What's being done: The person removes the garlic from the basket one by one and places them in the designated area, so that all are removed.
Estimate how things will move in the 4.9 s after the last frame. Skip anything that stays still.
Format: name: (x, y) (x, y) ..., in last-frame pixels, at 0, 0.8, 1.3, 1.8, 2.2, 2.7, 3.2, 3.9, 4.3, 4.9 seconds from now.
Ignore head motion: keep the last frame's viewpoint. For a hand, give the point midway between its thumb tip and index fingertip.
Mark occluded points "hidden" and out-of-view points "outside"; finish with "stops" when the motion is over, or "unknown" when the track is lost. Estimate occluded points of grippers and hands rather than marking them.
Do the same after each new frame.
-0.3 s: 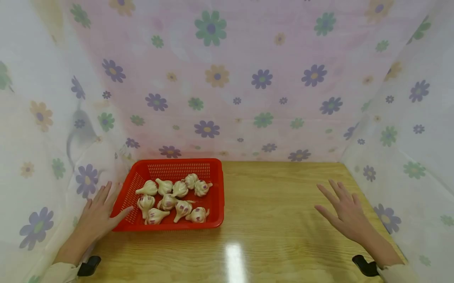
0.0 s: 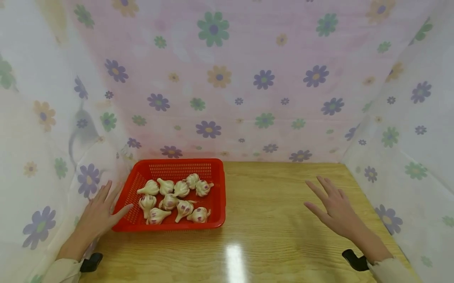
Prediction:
right hand: (311, 193) (263, 185) (241, 183) (226, 180) (215, 182) (203, 182) (192, 182) (183, 187) (180, 188) (177, 187)

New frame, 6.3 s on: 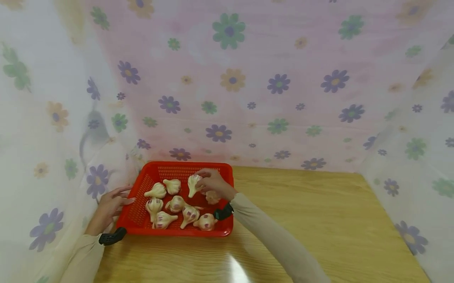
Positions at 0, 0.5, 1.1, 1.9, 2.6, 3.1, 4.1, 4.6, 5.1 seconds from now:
white garlic bulb with purple marks: (194, 184) (207, 181) (218, 176) (232, 171) (239, 172) (243, 176) (245, 184) stops
right hand: (198, 181) (209, 177) (221, 173) (234, 168) (244, 169) (247, 174) (250, 180) stops

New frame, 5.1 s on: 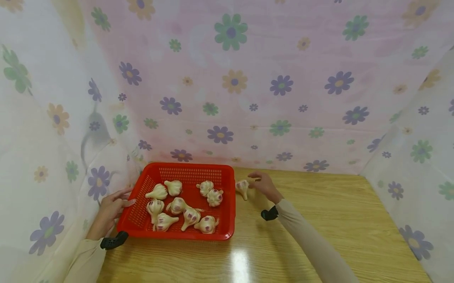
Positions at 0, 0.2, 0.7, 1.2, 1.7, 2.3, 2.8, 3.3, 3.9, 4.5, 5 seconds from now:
white garlic bulb with purple marks: (214, 197) (214, 197) (214, 197) (214, 197) (214, 197) (214, 197) (214, 197) (211, 203) (205, 207) stops
right hand: (253, 182) (253, 180) (250, 177) (243, 178) (235, 179) (222, 183) (216, 195) (213, 202) (207, 209) (205, 210) (204, 208)

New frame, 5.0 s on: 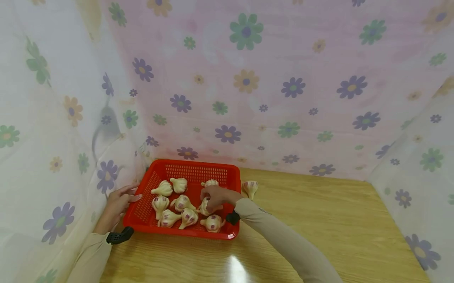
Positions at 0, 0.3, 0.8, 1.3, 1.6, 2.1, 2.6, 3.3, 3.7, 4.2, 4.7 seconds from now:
white garlic bulb with purple marks: (206, 206) (206, 202) (212, 193) (218, 186) (221, 183) (229, 179) (237, 178) (247, 180) (252, 183) (256, 185) (260, 190)
right hand: (209, 207) (209, 204) (214, 193) (220, 187) (225, 182) (233, 179) (241, 177) (252, 179) (256, 180) (262, 182) (265, 186)

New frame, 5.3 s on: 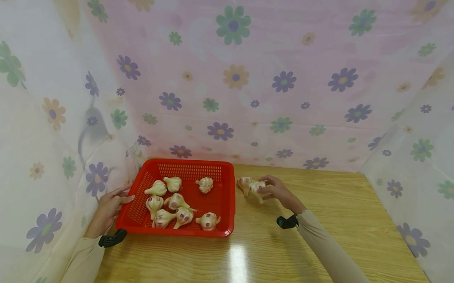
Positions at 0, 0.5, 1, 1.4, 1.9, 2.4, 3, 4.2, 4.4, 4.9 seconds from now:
right hand: (262, 185) (266, 187) (269, 187) (270, 183) (270, 181) (270, 181) (275, 180) (261, 172) (255, 172) (241, 175)

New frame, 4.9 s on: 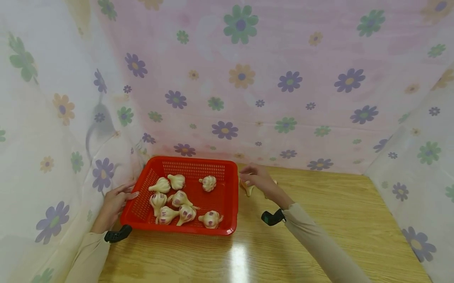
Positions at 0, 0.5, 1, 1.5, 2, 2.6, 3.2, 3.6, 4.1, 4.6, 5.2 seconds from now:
right hand: (244, 175) (229, 178) (217, 182) (206, 190) (196, 202) (188, 212) (186, 210) (187, 212) (190, 213) (190, 212) (191, 209)

